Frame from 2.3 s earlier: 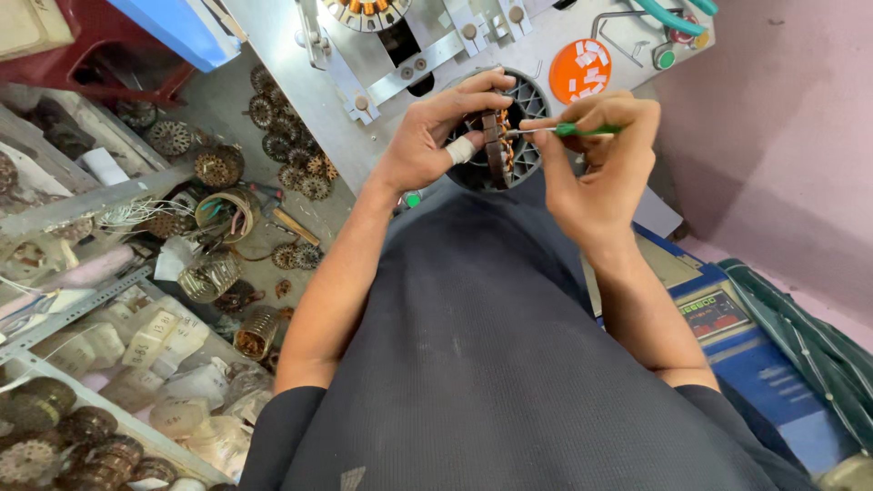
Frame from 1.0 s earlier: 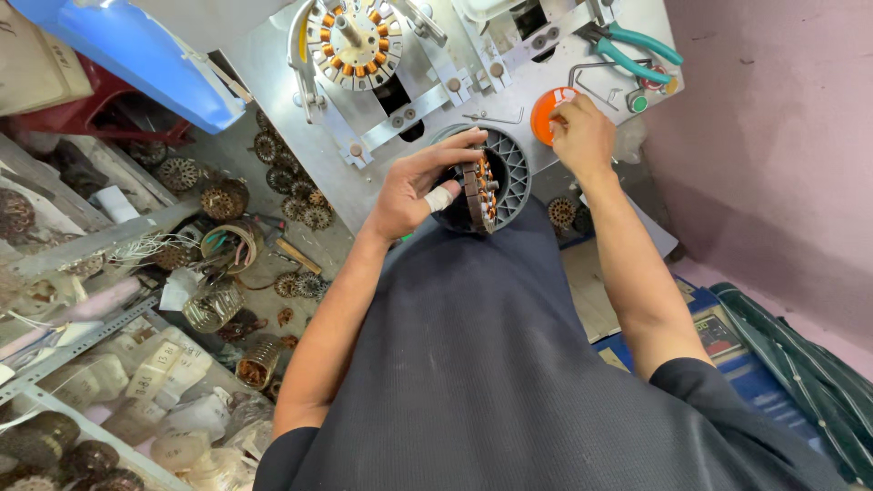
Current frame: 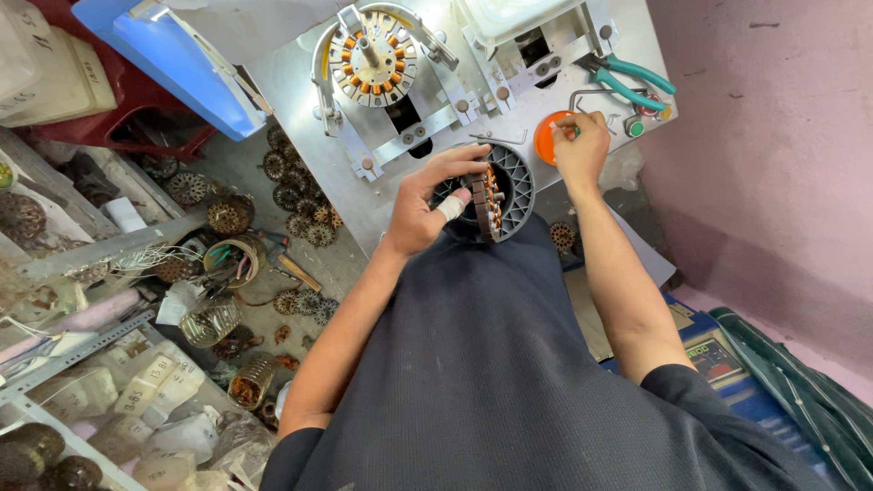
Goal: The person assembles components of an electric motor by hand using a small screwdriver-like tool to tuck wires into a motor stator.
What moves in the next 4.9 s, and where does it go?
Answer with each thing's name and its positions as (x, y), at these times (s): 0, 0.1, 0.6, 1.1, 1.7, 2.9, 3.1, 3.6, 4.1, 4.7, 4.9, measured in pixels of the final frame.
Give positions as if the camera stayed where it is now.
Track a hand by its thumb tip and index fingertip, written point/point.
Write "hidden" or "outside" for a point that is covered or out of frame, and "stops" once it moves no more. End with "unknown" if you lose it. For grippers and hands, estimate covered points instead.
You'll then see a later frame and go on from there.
copper-wound motor stator with shaft: (484, 202) (485, 199) (483, 179) (483, 179) (471, 207) (473, 221) (472, 226) (470, 229) (467, 210) (488, 201) (492, 210)
green-handled screwdriver: (574, 132) (581, 135) (567, 226) (532, 235) (524, 231) (530, 212) (530, 203) (530, 205) (551, 197) (542, 230) (519, 238)
small white insulation piece: hidden (555, 126) (505, 198) (488, 225) (490, 213) hidden hidden hidden hidden hidden hidden
left hand: (465, 195)/(482, 167) (462, 191)/(475, 166) (497, 199)/(494, 188) (474, 227)/(477, 219) (456, 218)/(470, 171) (467, 222)/(481, 193) (470, 230)/(483, 194) (471, 232)/(486, 192) (484, 254)/(478, 166) (491, 232)/(481, 155) (476, 217)/(492, 171)
right hand: (555, 129)/(561, 125) (558, 128)/(564, 123) (522, 198)/(520, 195) (497, 221)/(499, 213) (499, 218)/(502, 209) (500, 226)/(498, 211) (497, 224)/(498, 212) (505, 225)/(510, 212) (537, 204)/(551, 170) (520, 224)/(571, 214) (510, 229)/(536, 241)

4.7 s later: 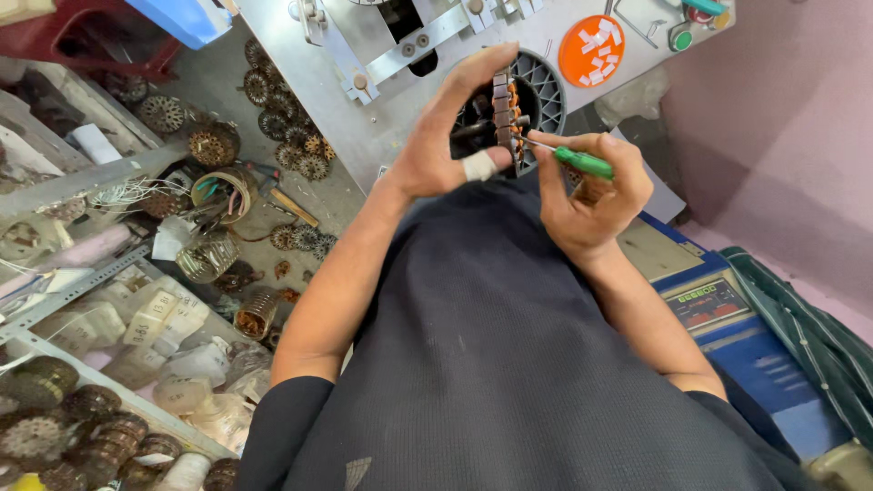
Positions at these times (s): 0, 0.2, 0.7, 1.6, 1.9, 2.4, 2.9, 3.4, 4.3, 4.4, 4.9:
copper-wound motor stator with shaft: (506, 119) (512, 132) (516, 135) (515, 105) (527, 97) (517, 111) (420, 196) stops
green-handled screwdriver: (569, 157) (540, 166) (556, 135) (650, 73) (677, 55) (658, 49) (640, 43) (624, 37) (593, 145) (592, 147) (568, 145)
small white insulation piece: hidden hidden hidden hidden hidden hidden hidden (592, 23) (519, 126) (523, 129) (524, 138)
left hand: (505, 159)/(498, 58) (486, 141)/(510, 81) (493, 142)/(515, 105) (498, 127)/(520, 93) (493, 130)/(520, 86) (483, 115)/(504, 67) (464, 71)/(466, 52) (497, 95)/(493, 63) (504, 134)/(502, 118) (500, 135)/(499, 123) (497, 145)/(497, 125)
right hand: (541, 150)/(610, 136) (528, 155)/(562, 169) (536, 131)/(563, 127) (526, 121)/(544, 113) (657, 30)/(658, 27) (593, 40)/(600, 37) (585, 45)/(594, 35) (594, 28)/(613, 25) (537, 128)/(538, 117) (535, 128)/(538, 114) (539, 135)/(546, 128)

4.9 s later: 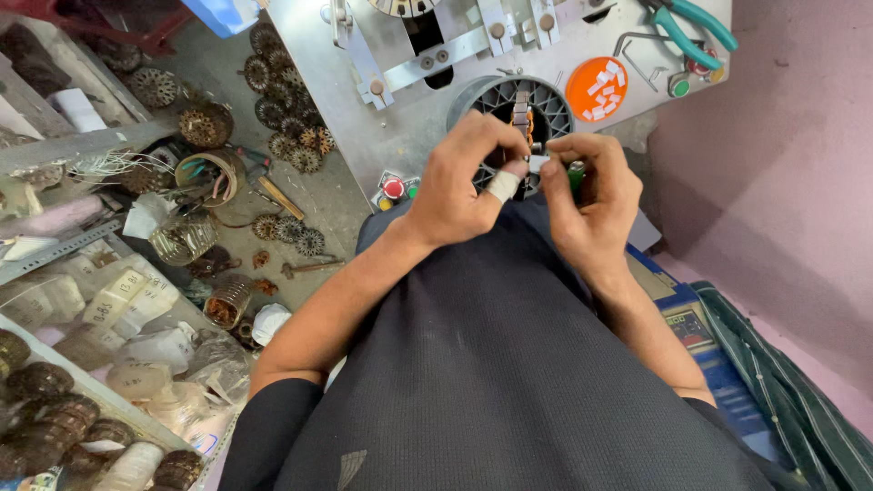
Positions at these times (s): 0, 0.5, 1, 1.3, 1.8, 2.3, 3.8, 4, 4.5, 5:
copper-wound motor stator with shaft: (522, 125) (518, 159) (518, 159) (517, 164) (516, 167) (511, 175) (530, 155) stops
green-handled screwdriver: (576, 175) (569, 185) (553, 182) (564, 166) (579, 139) (575, 145) (563, 195) (587, 183) (561, 161) (568, 147)
left hand: (512, 168)/(515, 149) (503, 164)/(532, 130) (503, 157)/(529, 132) (503, 159)/(528, 134) (510, 169)/(531, 132) (497, 173)/(529, 135) (507, 161)/(546, 115) (512, 165)/(540, 124) (507, 165)/(543, 128) (501, 156)/(534, 129)
right hand: (550, 162)/(558, 157) (539, 162)/(547, 154) (535, 166)/(535, 157) (533, 164)/(541, 155) (535, 169)/(541, 153) (533, 176)/(550, 149) (548, 183)/(580, 208) (561, 176)/(606, 204) (556, 165)/(583, 165) (555, 145)/(596, 114)

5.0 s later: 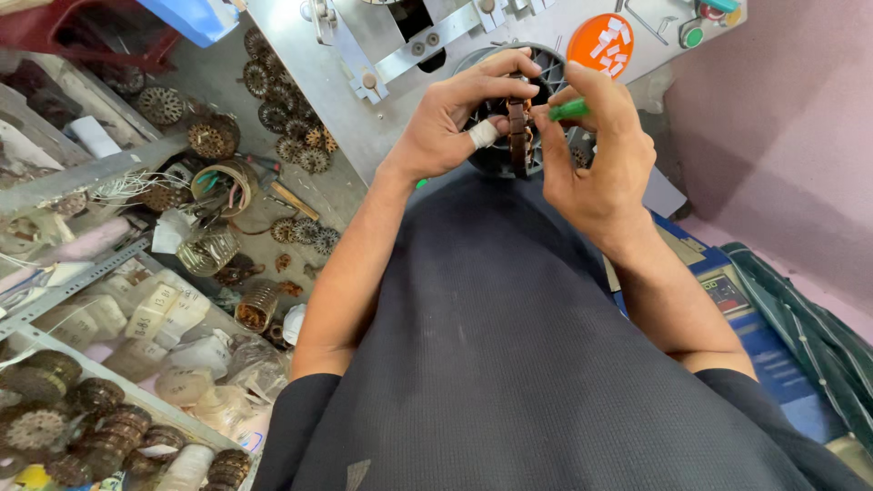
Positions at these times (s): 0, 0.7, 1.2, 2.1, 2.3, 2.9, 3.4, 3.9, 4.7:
copper-wound motor stator with shaft: (520, 130) (520, 132) (524, 132) (524, 114) (526, 119) (535, 117) (501, 103) (501, 103) (505, 146)
green-handled screwdriver: (562, 112) (544, 118) (593, 90) (638, 58) (631, 57) (611, 54) (614, 165) (549, 163) (558, 176)
small white insulation piece: hidden hidden hidden hidden hidden hidden (552, 143) (510, 167) (520, 143)
left hand: (496, 130)/(526, 96) (501, 125)/(526, 91) (504, 129)/(535, 95) (506, 123)/(531, 78) (505, 125)/(532, 78) (509, 128)/(540, 75) (539, 150)/(537, 133) (494, 172)/(497, 161) (481, 147)/(512, 107)
right hand: (549, 111)/(586, 72) (536, 114)/(550, 74) (569, 97)/(610, 50) (614, 48)/(613, 39) (604, 56)/(610, 40) (597, 52)/(609, 44) (552, 142)/(568, 128) (523, 161)/(526, 152) (525, 148)/(533, 144)

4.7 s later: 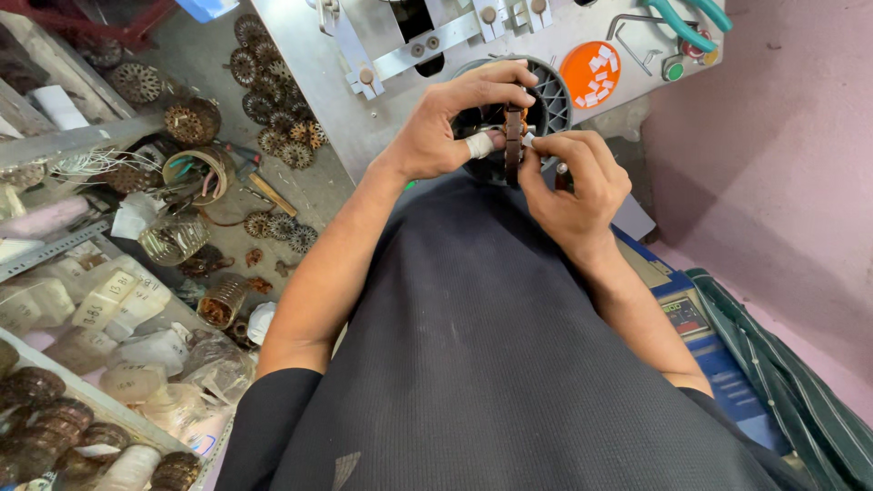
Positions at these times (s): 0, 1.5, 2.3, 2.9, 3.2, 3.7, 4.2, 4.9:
green-handled screwdriver: (562, 175) (581, 122) (619, 118) (555, 178) (539, 183) (580, 155) (560, 136) (591, 116)
left hand: (488, 141)/(524, 103) (498, 147)/(522, 100) (524, 188)/(533, 66) (500, 136)/(537, 85) (505, 136)/(536, 101) (507, 137)/(532, 104) (498, 139)/(530, 109) (510, 125)/(542, 101)
right hand: (532, 145)/(542, 140) (527, 146)/(537, 127) (632, 121)/(663, 102) (543, 165)/(583, 183) (526, 170)/(535, 196) (555, 152)/(609, 170) (552, 133)/(573, 129) (565, 125)/(639, 93)

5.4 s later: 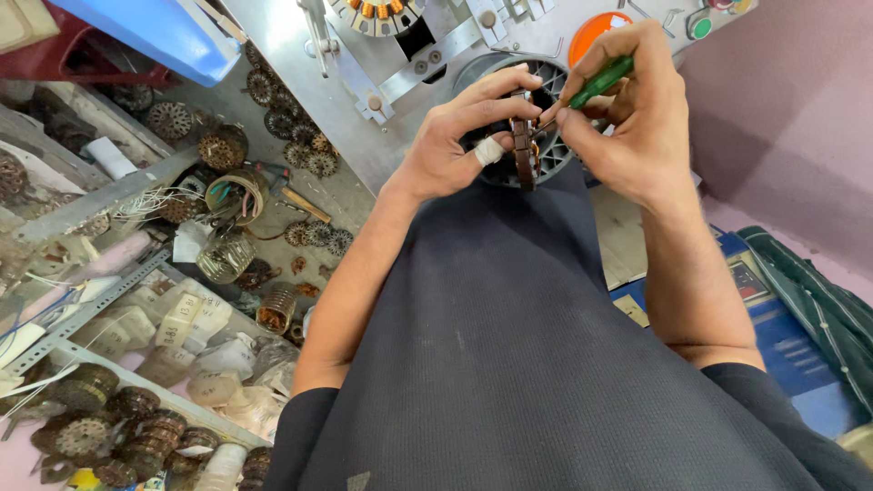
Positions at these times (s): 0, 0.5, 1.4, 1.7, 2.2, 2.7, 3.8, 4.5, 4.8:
copper-wound motor stator with shaft: (524, 143) (519, 142) (501, 131) stops
green-handled screwdriver: (587, 93) (562, 152) (620, 49) (632, 27) (585, 172) (563, 187) (583, 190) (547, 201) (585, 170)
small white insulation piece: hidden hidden hidden hidden (520, 165) (512, 179) (530, 182) (533, 159) (535, 148)
left hand: (508, 138)/(532, 112) (506, 138)/(529, 108) (396, 404)/(415, 355) (403, 395)/(403, 378) (504, 172)/(497, 150) (472, 178)/(465, 164) (464, 177)/(442, 145) (488, 200)/(490, 191) (481, 165)/(478, 123)
right hand: (562, 98)/(595, 62) (542, 142)/(568, 133) (610, 28)/(614, 15) (612, 24)/(622, 15) (533, 164)/(543, 154) (529, 174)/(532, 168) (545, 174)/(548, 167) (516, 185)/(517, 183) (547, 149)/(549, 141)

